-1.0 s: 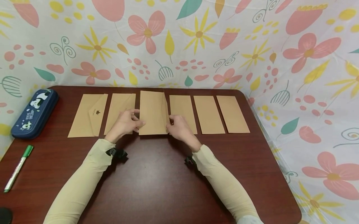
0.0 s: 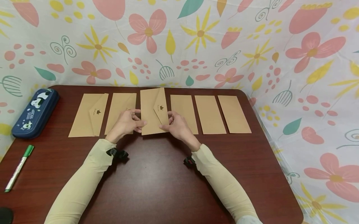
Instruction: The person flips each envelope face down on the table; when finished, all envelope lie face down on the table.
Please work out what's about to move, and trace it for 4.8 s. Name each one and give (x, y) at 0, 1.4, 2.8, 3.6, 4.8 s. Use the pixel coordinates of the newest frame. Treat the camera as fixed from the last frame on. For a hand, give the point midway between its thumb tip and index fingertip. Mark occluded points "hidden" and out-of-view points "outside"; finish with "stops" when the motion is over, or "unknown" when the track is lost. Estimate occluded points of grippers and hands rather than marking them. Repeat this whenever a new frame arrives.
left hand: (150, 116) (160, 110) (151, 114) (148, 115) (150, 119)
right hand: (169, 119) (163, 116) (167, 117) (168, 118) (167, 128)

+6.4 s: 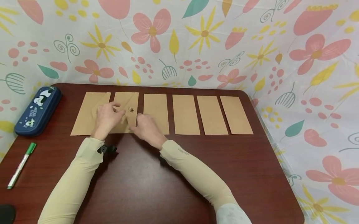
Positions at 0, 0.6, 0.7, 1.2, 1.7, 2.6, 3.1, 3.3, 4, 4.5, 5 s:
brown paper envelope: (123, 112) (123, 112) (123, 112) (123, 111) (124, 110) (126, 108) (127, 108) (127, 108) (127, 106) (125, 102) (122, 101)
left hand: (128, 107) (124, 109) (123, 109) (119, 112) (121, 113) (121, 111) (122, 111) (122, 112) (132, 112) (132, 107) (125, 109)
right hand: (139, 127) (137, 127) (137, 127) (142, 126) (146, 127) (146, 117) (144, 118) (144, 116) (138, 113) (128, 114) (134, 113)

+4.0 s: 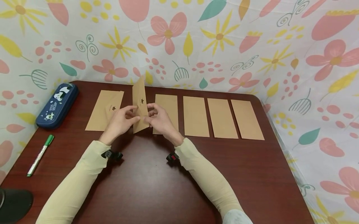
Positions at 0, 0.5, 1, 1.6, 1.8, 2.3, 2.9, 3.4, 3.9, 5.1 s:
brown paper envelope: (140, 105) (138, 101) (135, 100) (133, 103) (135, 106) (136, 110) stops
left hand: (144, 111) (144, 106) (138, 108) (129, 106) (130, 109) (132, 113) (131, 119) (132, 117) (116, 106) (97, 110)
right hand: (150, 112) (140, 112) (146, 111) (150, 111) (151, 112) (151, 124) (152, 124) (151, 124) (135, 122) (120, 122)

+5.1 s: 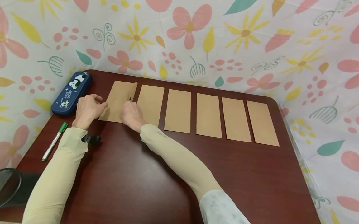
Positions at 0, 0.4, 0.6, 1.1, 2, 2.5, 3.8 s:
brown paper envelope: (118, 101) (118, 100) (117, 100) (117, 96) (119, 96) (122, 92) (114, 88)
left hand: (110, 101) (109, 102) (111, 102) (112, 99) (114, 101) (120, 100) (119, 98)
right hand: (132, 115) (137, 115) (139, 114) (139, 105) (134, 105) (132, 103) (121, 102)

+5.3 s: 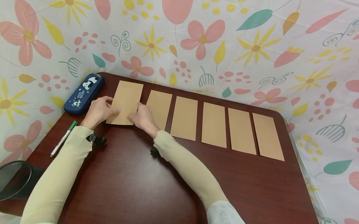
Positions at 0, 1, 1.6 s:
right hand: (139, 110) (138, 119) (138, 115)

